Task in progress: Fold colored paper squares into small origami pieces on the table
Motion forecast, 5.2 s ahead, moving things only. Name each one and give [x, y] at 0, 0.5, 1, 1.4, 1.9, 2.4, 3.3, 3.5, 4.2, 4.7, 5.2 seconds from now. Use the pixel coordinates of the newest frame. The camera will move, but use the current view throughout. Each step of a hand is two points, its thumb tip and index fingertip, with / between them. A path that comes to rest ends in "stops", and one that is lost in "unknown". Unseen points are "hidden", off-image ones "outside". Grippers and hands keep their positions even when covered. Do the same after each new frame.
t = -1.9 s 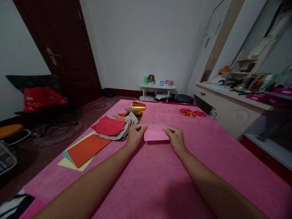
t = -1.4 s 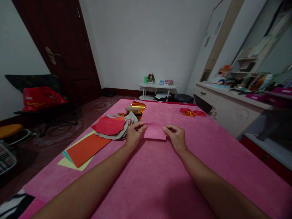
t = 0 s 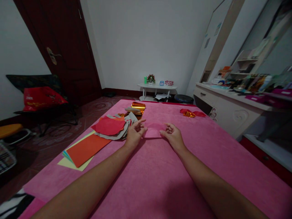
pink paper sheet: [154, 130] [159, 131] [157, 130] [157, 135] [156, 139] [154, 145] [154, 127] [155, 126] [161, 133] [162, 132] [159, 136]
left hand: [147, 128]/[145, 120] [150, 131]/[147, 122] [149, 128]/[151, 125] [154, 133]/[153, 124] [152, 130]/[152, 133] [153, 129]/[148, 137] [145, 122]/[154, 132] [151, 127]/[152, 131] [147, 126]/[145, 121] [152, 131]/[152, 122] [153, 135]/[154, 131]
right hand: [161, 131]/[163, 126] [169, 132]/[166, 129] [168, 131]/[165, 130] [167, 126]/[165, 125] [161, 130]/[161, 132] [154, 134]/[152, 137] [165, 130]/[161, 131] [166, 131]/[162, 133] [168, 125]/[168, 120] [169, 127]/[168, 123] [165, 128]/[164, 126]

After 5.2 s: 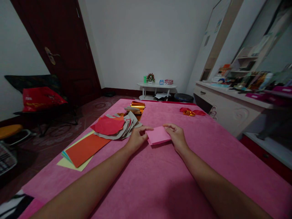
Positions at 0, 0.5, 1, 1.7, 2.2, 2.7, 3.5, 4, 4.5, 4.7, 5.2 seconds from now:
pink paper sheet: [158, 135] [153, 131] [151, 131] [153, 128] [152, 128] [153, 126] [146, 123] [153, 119] [152, 119] [148, 117] [155, 119]
left hand: [152, 134]/[154, 130] [147, 126]/[145, 133] [142, 125]/[141, 122] [151, 132]/[147, 137] [150, 135]/[144, 123] [152, 131]/[150, 130] [143, 124]/[142, 128] [154, 127]/[152, 136] [148, 125]/[145, 136] [142, 122]/[140, 133] [150, 124]/[149, 136]
right hand: [165, 127]/[163, 126] [169, 127]/[167, 122] [166, 136]/[158, 137] [161, 132]/[162, 134] [159, 133]/[161, 131] [158, 128]/[159, 130] [157, 127]/[159, 132] [152, 128]/[154, 134] [152, 128]/[156, 134] [161, 124]/[164, 130] [150, 124]/[151, 134]

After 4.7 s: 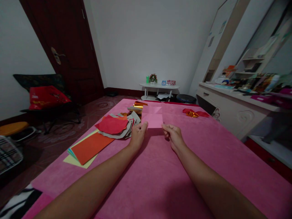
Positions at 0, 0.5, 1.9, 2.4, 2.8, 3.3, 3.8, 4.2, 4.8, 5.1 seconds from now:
pink paper sheet: [152, 117] [159, 119] [157, 120] [158, 123] [157, 127] [156, 133] [154, 134] [155, 132] stops
left hand: [146, 121]/[144, 133] [154, 124]/[153, 136] [150, 130]/[150, 118] [148, 124]/[149, 127] [148, 124]/[148, 128] [150, 127]/[145, 116] [154, 131]/[153, 124] [152, 130]/[152, 126] stops
right hand: [164, 124]/[167, 130] [154, 124]/[155, 134] [166, 124]/[166, 131] unknown

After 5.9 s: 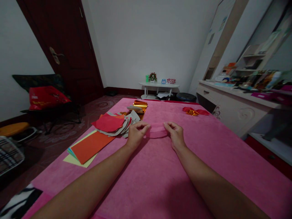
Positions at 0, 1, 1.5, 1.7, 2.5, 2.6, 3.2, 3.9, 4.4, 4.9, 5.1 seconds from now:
pink paper sheet: [157, 130] [155, 135] [154, 132] [146, 127] [151, 133] [151, 133] [156, 137] [152, 131] [153, 130] [150, 122] [150, 122]
left hand: [150, 126]/[151, 128] [152, 125]/[152, 129] [149, 123]/[150, 126] [141, 116]/[141, 120] [153, 126]/[145, 128] [149, 123]/[141, 126] [153, 126]/[150, 130] [143, 121]/[138, 128] [143, 118]/[142, 126] [151, 121]/[151, 124] [152, 125]/[148, 129]
right hand: [165, 124]/[164, 125] [159, 129]/[158, 130] [162, 127]/[161, 130] [169, 120]/[168, 123] [155, 131]/[154, 134] [157, 130]/[157, 132] [158, 129]/[159, 132] [164, 129]/[167, 132] [156, 128]/[160, 129] [156, 129]/[156, 134] [151, 134]/[153, 133]

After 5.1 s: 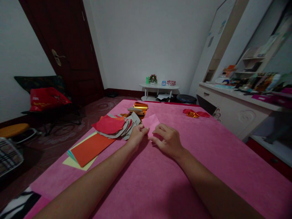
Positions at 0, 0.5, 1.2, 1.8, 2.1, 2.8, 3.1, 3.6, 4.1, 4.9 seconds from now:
pink paper sheet: [151, 124] [151, 131] [155, 136] [159, 135] [158, 134] [160, 134] [158, 137] [160, 138] [159, 138] [158, 135]
right hand: [151, 136]/[153, 136] [159, 130]/[158, 130] [157, 132]/[158, 123] [161, 126]/[161, 125] [163, 124]/[163, 124] [165, 122]/[165, 127] [164, 131]/[167, 133] [170, 132]/[169, 131] [171, 144]/[165, 138] [166, 138]/[168, 136]

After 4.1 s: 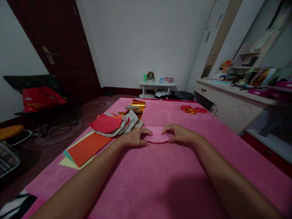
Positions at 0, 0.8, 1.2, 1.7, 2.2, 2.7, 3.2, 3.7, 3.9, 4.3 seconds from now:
pink paper sheet: [156, 134] [156, 132] [156, 131] [155, 128] [155, 130] [154, 128] [154, 130] [159, 133] [158, 132] [157, 131]
left hand: [147, 144]/[154, 135] [151, 134]/[149, 129] [153, 136]/[148, 121] [151, 127]/[146, 132] [155, 132]/[155, 134] [150, 127]/[146, 134] [144, 124]/[145, 127] [153, 142]/[161, 141] [153, 142]/[161, 140] [151, 141]/[160, 140]
right hand: [169, 141]/[163, 135] [164, 135]/[166, 133] [162, 137]/[165, 133] [161, 130]/[164, 131] [155, 133]/[155, 132] [161, 127]/[167, 131] [164, 136]/[167, 138] [167, 136]/[169, 136] [169, 136]/[165, 129] [165, 138]/[162, 141]

